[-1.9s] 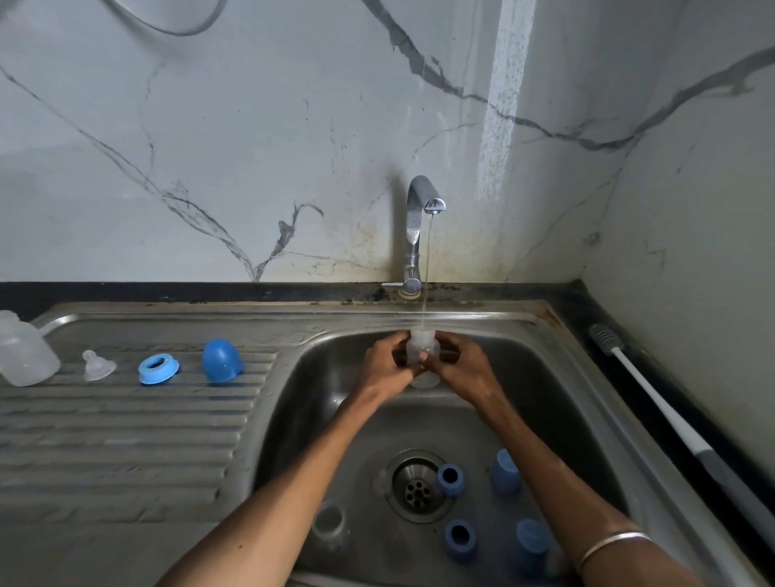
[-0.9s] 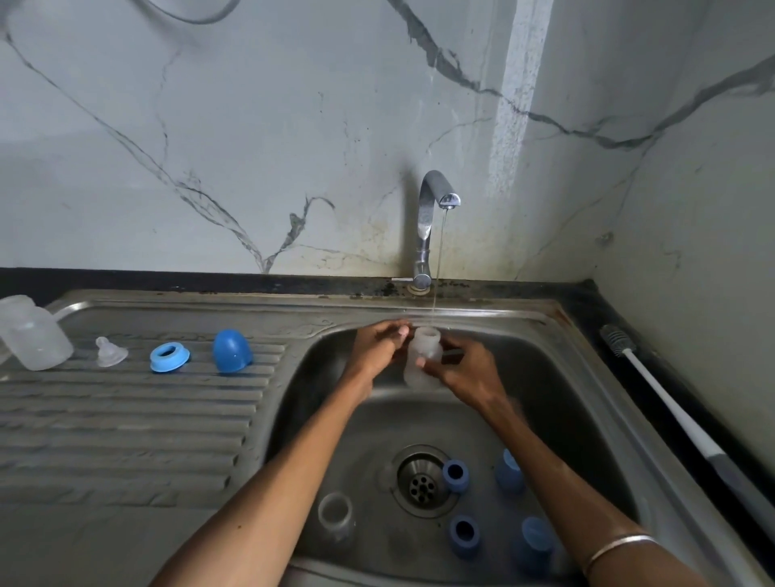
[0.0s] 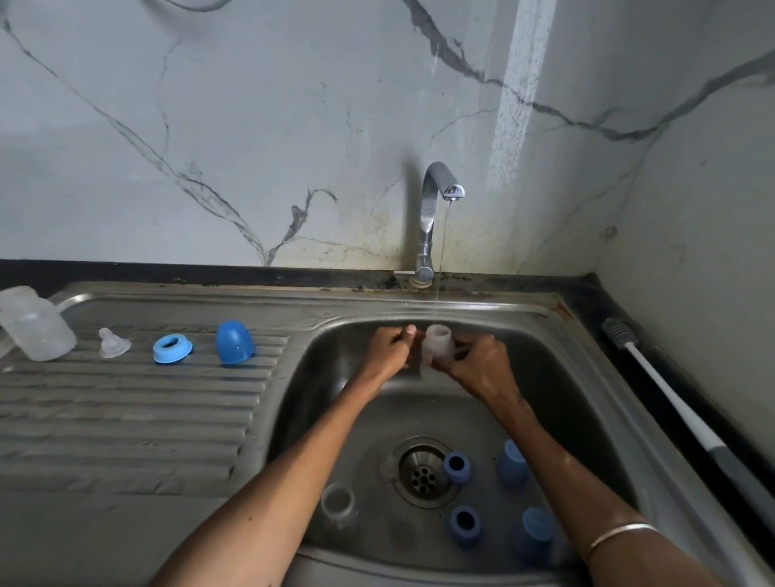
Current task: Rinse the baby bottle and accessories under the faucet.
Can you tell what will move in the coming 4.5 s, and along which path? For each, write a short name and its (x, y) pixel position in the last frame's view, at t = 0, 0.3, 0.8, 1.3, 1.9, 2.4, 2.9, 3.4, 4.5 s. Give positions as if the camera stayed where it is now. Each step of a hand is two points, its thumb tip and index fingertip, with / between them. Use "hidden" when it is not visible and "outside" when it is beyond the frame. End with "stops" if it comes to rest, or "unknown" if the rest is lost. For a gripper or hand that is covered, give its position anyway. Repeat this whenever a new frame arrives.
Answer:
clear plastic baby bottle: (437, 353) (437, 377) (440, 345) (435, 349) (437, 331) (424, 339) (407, 343) (398, 359) (40, 373)
left hand: (413, 328)/(422, 337) (414, 332)/(424, 341) (417, 334)/(426, 340) (407, 355)/(418, 354) (419, 346)/(433, 339) (430, 321)/(431, 327) (403, 345)/(401, 339) (400, 396)/(386, 361) (62, 397)/(35, 380)
right hand: (431, 366)/(443, 347) (430, 371)/(442, 353) (431, 355)/(444, 347) (426, 353)/(443, 324) (428, 348)/(449, 313) (421, 355)/(435, 320) (409, 360)/(436, 322) (393, 383)/(406, 324) (167, 374)/(158, 365)

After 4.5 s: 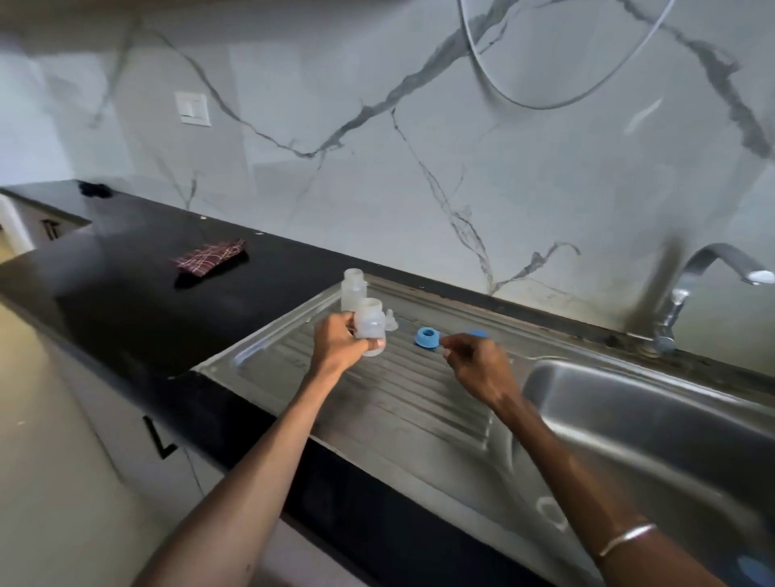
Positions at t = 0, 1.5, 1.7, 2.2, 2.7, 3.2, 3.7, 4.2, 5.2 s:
clear plastic baby bottle: (369, 327) (328, 315) stops
clear silicone bottle nipple: (583, 515) (583, 515) (583, 515) (583, 515) (593, 500) (602, 486) (654, 432) (664, 406) (671, 403)
left hand: (382, 347)/(370, 331) (359, 331)/(342, 326) (444, 350)/(436, 343) (613, 440)/(617, 431) (596, 521)/(606, 506) (601, 485)/(611, 488) (646, 430)/(645, 419) (653, 406)/(656, 405) (680, 408)/(677, 390)
right hand: (447, 355)/(441, 346) (475, 359)/(466, 348) (539, 374)/(528, 362) (673, 453)/(656, 438) (664, 458)/(650, 450) (675, 468)/(658, 456) (676, 441)/(669, 423) (673, 421)/(669, 404) (680, 410)/(684, 395)

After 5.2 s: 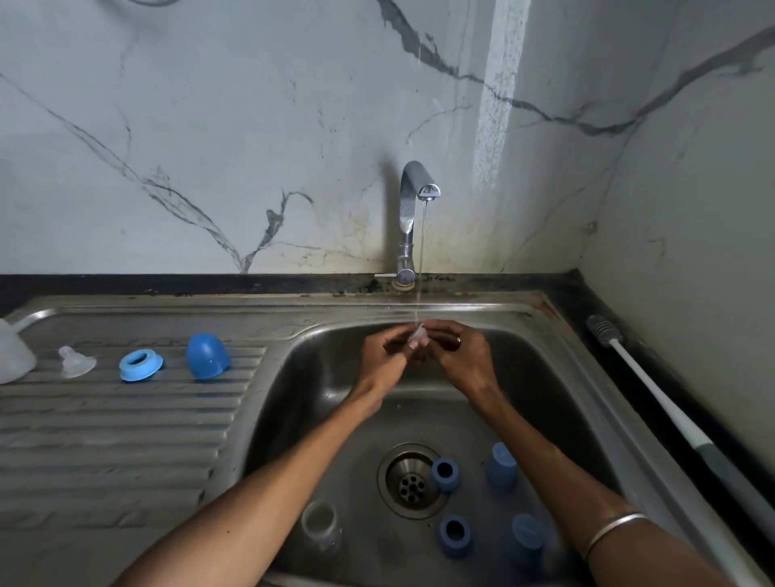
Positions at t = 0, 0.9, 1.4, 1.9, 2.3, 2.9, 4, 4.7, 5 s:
clear silicone bottle nipple: (418, 335) (413, 336) (415, 341) (396, 360) (326, 370) (64, 400) (11, 418) (25, 412) (25, 412)
left hand: (423, 339)/(419, 321) (418, 341)/(416, 332) (419, 342)/(416, 335) (399, 359)/(398, 353) (330, 377)/(324, 365) (57, 409)/(50, 405) (5, 409)/outside (420, 381)/(419, 382) (413, 398)/(416, 391)
right hand: (423, 340)/(425, 324) (425, 353)/(427, 318) (422, 351)/(424, 325) (427, 369)/(422, 343) (381, 376)/(370, 366) (243, 385)/(226, 383) (225, 377)/(207, 370) (435, 430)/(425, 426) (433, 454)/(435, 446)

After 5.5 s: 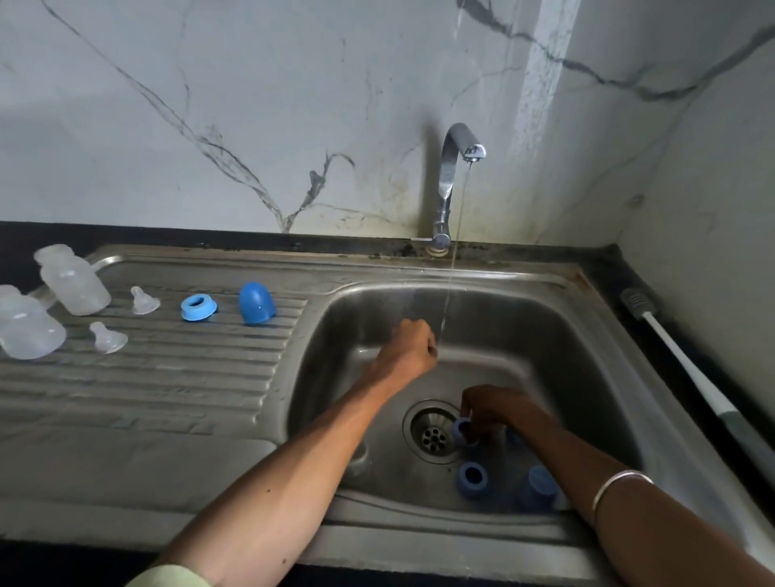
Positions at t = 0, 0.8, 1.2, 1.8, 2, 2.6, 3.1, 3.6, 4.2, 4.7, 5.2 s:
periwinkle blue screw ring: (464, 431) (444, 328) (440, 301) (443, 297) (440, 298) (446, 298) (449, 297) (449, 300) (452, 300) (449, 311) (453, 308)
left hand: (430, 352)/(433, 352) (424, 311)/(437, 300) (433, 318)/(439, 288) (448, 304)/(443, 291) (443, 289)/(447, 303) (441, 308)/(443, 289) (442, 310)/(444, 300) (432, 303)/(444, 291) (436, 309)/(449, 295) (428, 310)/(436, 315) (434, 311)/(445, 300)
right hand: (467, 438)/(472, 424) (443, 332)/(447, 325) (446, 301)/(445, 294) (450, 293)/(441, 292) (446, 299)/(437, 294) (439, 308)/(448, 287) (440, 307)/(447, 289) (441, 313)/(451, 290) (443, 312)/(451, 284) (451, 310)/(446, 295) (445, 321)/(452, 295)

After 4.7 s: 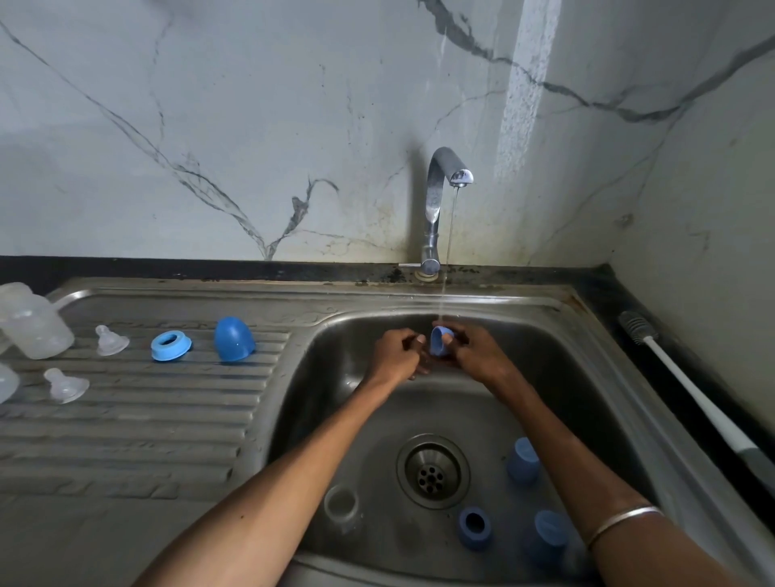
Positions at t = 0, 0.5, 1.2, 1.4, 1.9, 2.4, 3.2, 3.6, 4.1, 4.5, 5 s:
periwinkle blue screw ring: (441, 340) (445, 337) (443, 353) (453, 347) (414, 347) (213, 376) (155, 381) (147, 385) stops
blue flat-topped bottle cap: (523, 461) (523, 461) (523, 461) (523, 461) (523, 461) (523, 461) (523, 461) (523, 461) (523, 461) (524, 466) (502, 427)
left hand: (419, 339)/(428, 344) (425, 340)/(436, 328) (414, 338)/(428, 339) (418, 357)/(429, 349) (333, 378)/(361, 351) (91, 414)/(127, 377) (65, 417)/(85, 408) (177, 388)/(179, 358) (466, 384)/(456, 360) (462, 384)/(445, 365) (447, 379)/(437, 369)
right hand: (443, 339)/(437, 323) (437, 351)/(444, 323) (440, 366)/(450, 332) (450, 362)/(447, 341) (402, 363)/(415, 336) (176, 403)/(203, 377) (143, 403)/(157, 366) (330, 363)/(312, 353) (508, 413)/(499, 400) (504, 461)/(521, 433) (495, 427)/(500, 413)

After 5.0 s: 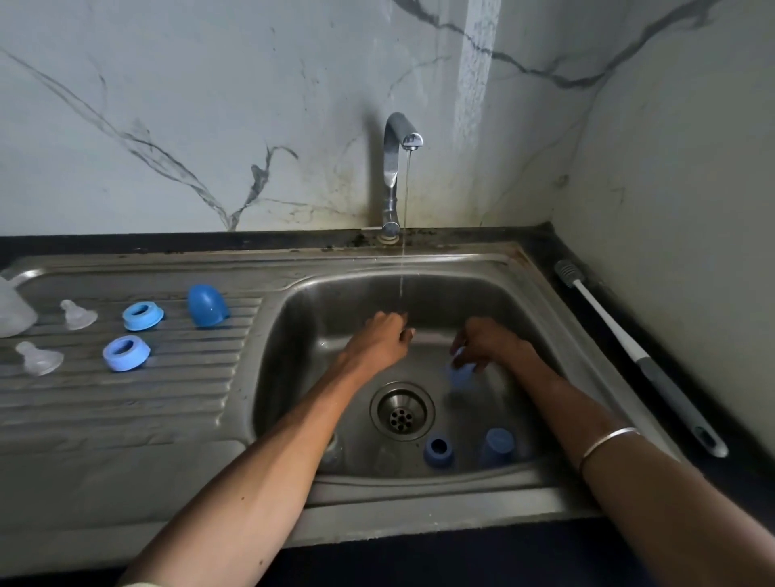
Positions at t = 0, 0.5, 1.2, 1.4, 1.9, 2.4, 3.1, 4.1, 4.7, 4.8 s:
blue flat-topped bottle cap: (460, 368) (403, 310) (397, 287) (391, 285) (393, 284) (400, 285) (402, 294) (409, 285) stops
left hand: (411, 329)/(401, 322) (393, 330)/(402, 304) (386, 282)/(386, 281) (388, 289)/(384, 274) (383, 285)/(389, 289) (398, 299)/(398, 284) (386, 298)/(397, 296) (386, 293)/(394, 278) (398, 296)/(394, 275) (400, 296)/(396, 277)
right hand: (454, 367)/(458, 356) (404, 307)/(407, 296) (402, 290)/(406, 280) (398, 286)/(403, 275) (395, 286)/(402, 271) (391, 283)/(402, 271) (394, 286)/(409, 264) (397, 300)/(410, 272) (407, 283)/(410, 278) (409, 286)/(411, 279)

